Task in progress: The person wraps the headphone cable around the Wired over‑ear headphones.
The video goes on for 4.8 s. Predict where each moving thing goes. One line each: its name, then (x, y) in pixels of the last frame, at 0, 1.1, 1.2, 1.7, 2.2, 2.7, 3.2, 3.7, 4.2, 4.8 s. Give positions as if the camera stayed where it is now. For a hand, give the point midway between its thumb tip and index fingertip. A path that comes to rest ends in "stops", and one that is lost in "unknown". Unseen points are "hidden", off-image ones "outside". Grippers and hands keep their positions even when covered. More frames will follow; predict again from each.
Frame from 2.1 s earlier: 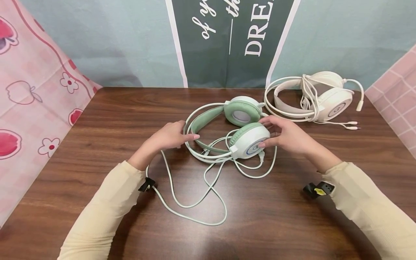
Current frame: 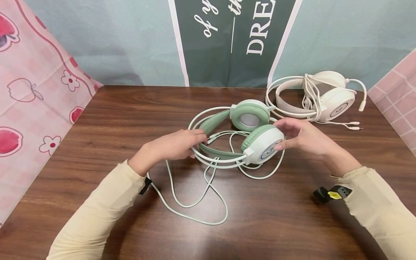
left hand: (202, 152) (199, 162) (198, 162) (198, 159) (198, 157) (199, 151) (197, 154) (195, 159) (195, 161) (194, 156)
right hand: (278, 140) (277, 144) (277, 144) (276, 145) (276, 145) (274, 146) (274, 146) (274, 147) (273, 146) (281, 140)

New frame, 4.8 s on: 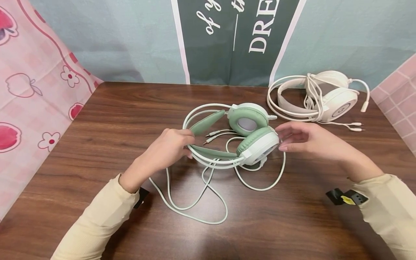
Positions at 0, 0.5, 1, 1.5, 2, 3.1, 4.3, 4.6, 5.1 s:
green and white wired headphones: (234, 135) (235, 134) (235, 136) (234, 136) (232, 138) (232, 139) (231, 122) (224, 109) (221, 105)
left hand: (195, 155) (197, 154) (197, 157) (197, 154) (196, 153) (196, 164) (191, 142) (184, 134) (180, 131)
right hand: (283, 141) (285, 142) (271, 142) (270, 144) (270, 145) (271, 145) (275, 132) (290, 123) (281, 140)

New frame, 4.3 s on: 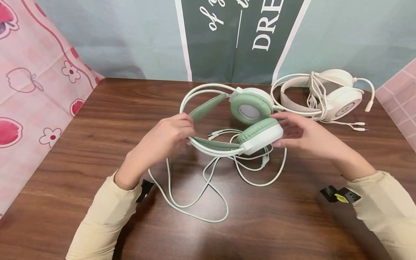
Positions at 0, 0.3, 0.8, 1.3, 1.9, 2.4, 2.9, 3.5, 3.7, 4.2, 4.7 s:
green and white wired headphones: (234, 120) (228, 107) (224, 103) (218, 104) (209, 103) (206, 105) (203, 106) (221, 122) (228, 127) (243, 133) (249, 139)
left hand: (193, 140) (186, 132) (183, 129) (176, 129) (168, 128) (165, 129) (164, 131) (176, 140) (183, 143) (195, 145) (203, 151)
right hand: (279, 131) (294, 122) (285, 139) (300, 143) (321, 135) (333, 131) (340, 125) (329, 111) (320, 104) (301, 96) (295, 95)

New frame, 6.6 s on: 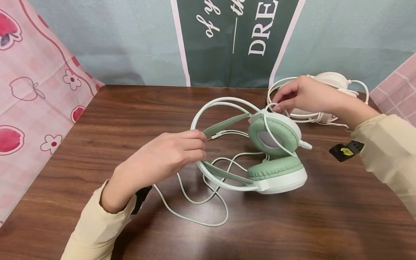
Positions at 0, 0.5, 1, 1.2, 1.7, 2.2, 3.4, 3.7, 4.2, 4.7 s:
green and white wired headphones: (254, 147) (262, 150) (255, 132) (242, 115) (234, 105) (220, 100) (188, 91) (188, 92) (184, 96) (189, 91)
left hand: (200, 157) (208, 161) (197, 147) (192, 143) (187, 139) (183, 136) (162, 126) (161, 125) (161, 126) (170, 120)

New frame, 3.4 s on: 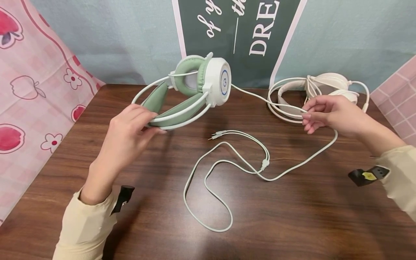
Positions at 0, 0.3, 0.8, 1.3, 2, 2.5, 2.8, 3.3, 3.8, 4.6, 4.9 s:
green and white wired headphones: (188, 91) (189, 92) (185, 95) (190, 91) (180, 95) (184, 97) (186, 98) (190, 103) (195, 108) (199, 117) (198, 120)
left hand: (163, 125) (162, 125) (162, 125) (171, 120) (177, 123) (182, 125) (181, 126) (177, 129) (180, 133) (180, 138) (179, 141)
right hand: (310, 115) (309, 120) (310, 126) (300, 134) (300, 130) (305, 129) (304, 129) (310, 119) (308, 109) (307, 94) (303, 87)

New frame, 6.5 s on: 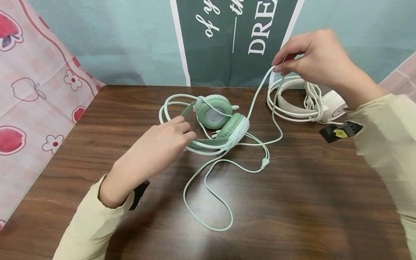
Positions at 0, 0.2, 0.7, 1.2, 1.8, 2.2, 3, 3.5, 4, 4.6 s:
green and white wired headphones: (207, 124) (217, 128) (244, 136) (259, 150) (266, 153) (262, 149) (233, 119) (221, 110) (209, 103) (191, 95)
left hand: (188, 142) (193, 147) (206, 154) (218, 166) (222, 169) (216, 163) (188, 143) (176, 133) (171, 128) (163, 123)
right hand: (282, 65) (282, 68) (280, 87) (268, 105) (274, 110) (278, 110) (292, 117) (292, 114) (295, 121) (299, 122)

